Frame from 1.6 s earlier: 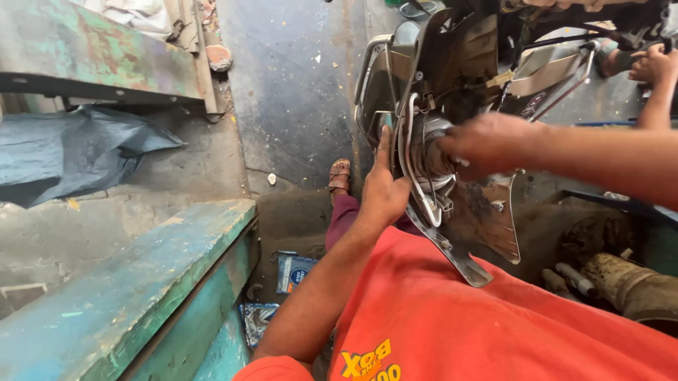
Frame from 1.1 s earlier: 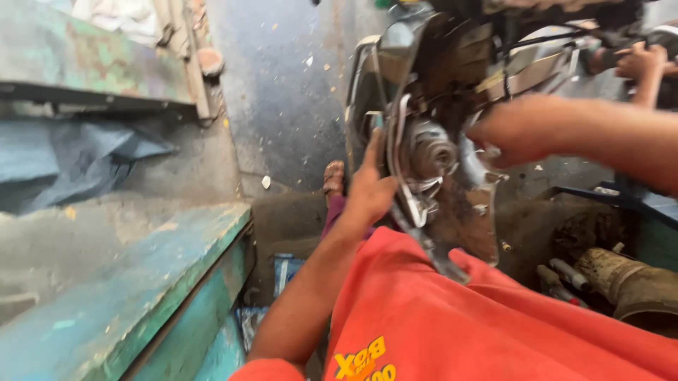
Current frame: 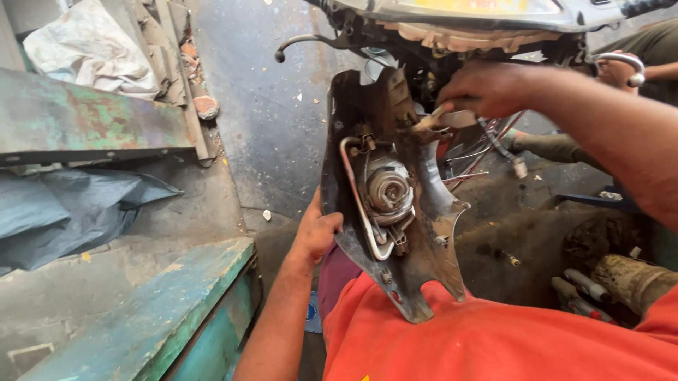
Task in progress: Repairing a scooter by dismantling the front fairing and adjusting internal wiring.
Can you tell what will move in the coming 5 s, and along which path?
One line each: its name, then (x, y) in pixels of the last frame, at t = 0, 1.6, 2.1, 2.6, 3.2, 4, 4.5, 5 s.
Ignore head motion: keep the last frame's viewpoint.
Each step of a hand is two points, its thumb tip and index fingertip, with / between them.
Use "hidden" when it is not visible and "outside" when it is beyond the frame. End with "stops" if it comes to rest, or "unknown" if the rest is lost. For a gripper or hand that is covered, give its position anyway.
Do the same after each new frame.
headlight fairing: (390, 193) (403, 260) (395, 243) (406, 239) stops
scooter handlebar with speedometer: (471, 21) (471, 21) (471, 21) (471, 21) (471, 21) outside outside outside
wire with plastic connector: (518, 166) hidden hidden hidden hidden (601, 174) stops
left hand: (339, 220)/(335, 178) (423, 300)/(423, 282) unknown
right hand: (452, 107)/(440, 104) (438, 318)/(419, 312) (407, 290)/(394, 276) (430, 286)/(424, 279) (639, 154)/(653, 143) outside outside outside

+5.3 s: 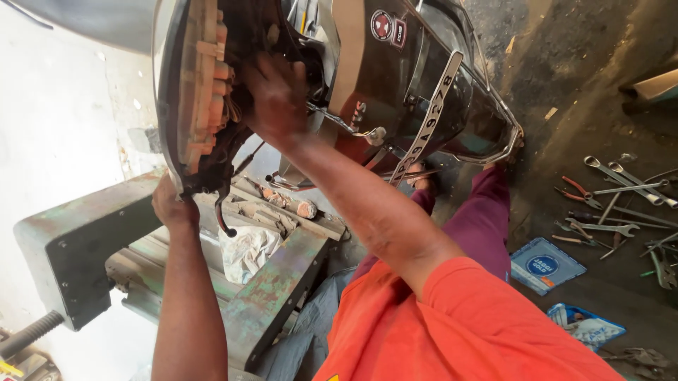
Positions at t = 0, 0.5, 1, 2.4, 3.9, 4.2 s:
scooter handlebar with speedometer: (198, 87) (193, 89) (188, 85) (186, 87) (217, 50) (258, 53)
wire with plastic connector: (375, 135) (375, 135) (375, 135) (345, 151) (378, 121) (378, 121)
left hand: (180, 172)/(182, 167) (181, 173)/(184, 168) (180, 171)/(185, 171) (176, 173)/(186, 174) (234, 226)/(242, 219) (284, 236)/(270, 243)
right hand: (243, 94)/(239, 71) (242, 88)/(236, 62) (235, 86)/(235, 64) (226, 81)/(232, 62) (449, 219)/(452, 211) (574, 299)/(584, 297)

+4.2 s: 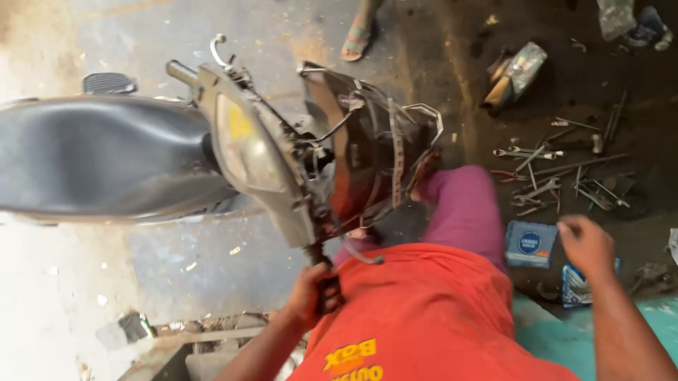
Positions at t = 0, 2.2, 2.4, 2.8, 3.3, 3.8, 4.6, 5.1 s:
scooter handlebar with speedometer: (257, 153) (353, 94) (362, 70) (359, 67) (443, 87) stops
bunch of screwdrivers and tools: hidden (231, 183) (231, 183) (231, 183) hidden hidden (278, 194) (273, 190)
pair of rear-view mirrors: hidden (226, 182) (226, 182) (226, 182) (226, 182) (226, 182) (283, 97) (274, 123)
left hand: (330, 266)/(320, 279) (353, 266)/(364, 260) (377, 236)/(384, 233) (377, 235)/(373, 223) (293, 197)/(282, 185) (308, 211)/(306, 200) (291, 204)/(290, 213) (287, 196)/(290, 194)

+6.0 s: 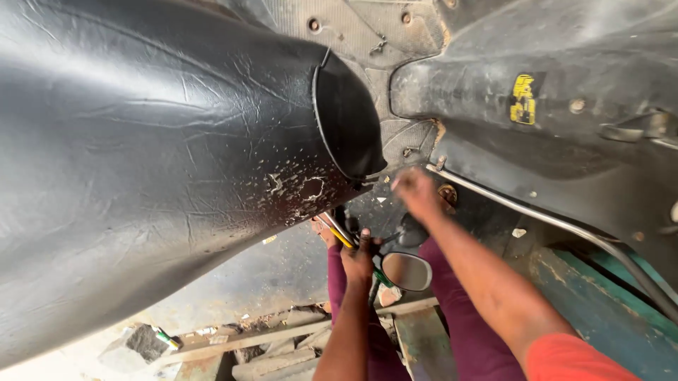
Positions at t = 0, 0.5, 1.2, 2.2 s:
bunch of screwdrivers and tools: (344, 239) (346, 252) (341, 268) (343, 262)
pair of rear-view mirrors: (408, 257) (418, 276) (417, 269) (413, 264)
small screws and bolts: (409, 152) (417, 127) hidden (410, 31)
left hand: (366, 232)/(369, 235) (370, 252)/(375, 265) (364, 264)/(370, 267) (365, 259)/(369, 265)
right hand: (393, 189)/(392, 187) (413, 143)/(410, 140) (387, 26)/(392, 22) (413, 18)/(407, 20)

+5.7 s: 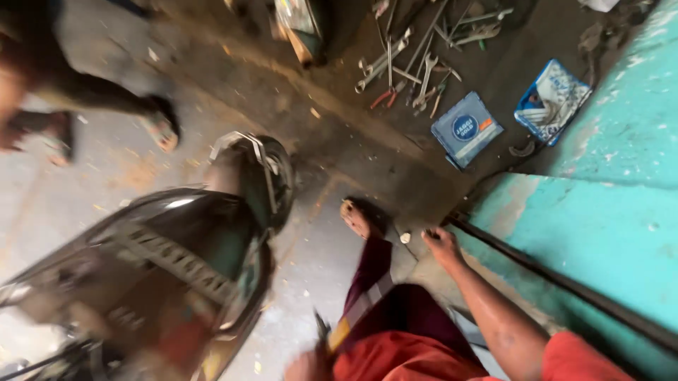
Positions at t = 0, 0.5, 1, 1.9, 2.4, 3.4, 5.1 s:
bunch of screwdrivers and tools: hidden (300, 221) (295, 195) (355, 150) (345, 152) (342, 158) (276, 307)
pair of rear-view mirrors: hidden (344, 260) (352, 230) (394, 189) (390, 185) (390, 184) (323, 292)
blue plastic packet with round logo: (466, 128) (442, 144) (411, 128) (380, 146) (380, 146) (379, 148) (317, 300)
right hand: (423, 233)/(425, 235) (429, 178)/(431, 183) (377, 163)/(381, 158) (431, 150)/(434, 151) (393, 147)/(395, 142) (408, 136)/(396, 123) (460, 253)/(449, 251)

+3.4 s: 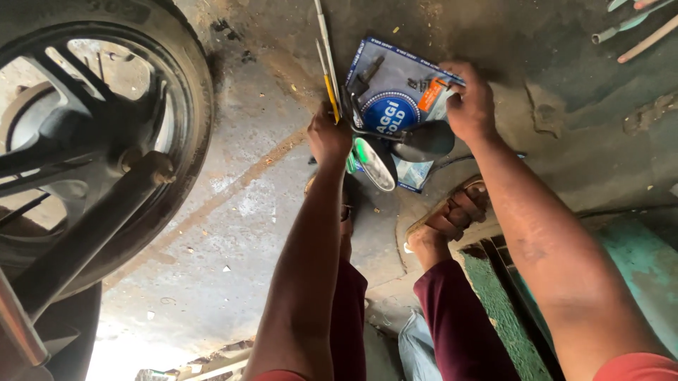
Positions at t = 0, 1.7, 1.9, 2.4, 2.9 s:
bunch of screwdrivers and tools: (333, 97) outside stops
pair of rear-view mirrors: (398, 151) outside stops
blue plastic packet with round logo: (396, 109) outside stops
left hand: (343, 106)/(336, 107) outside outside outside outside
right hand: (454, 97)/(442, 68) (471, 356)/(455, 335) outside outside outside

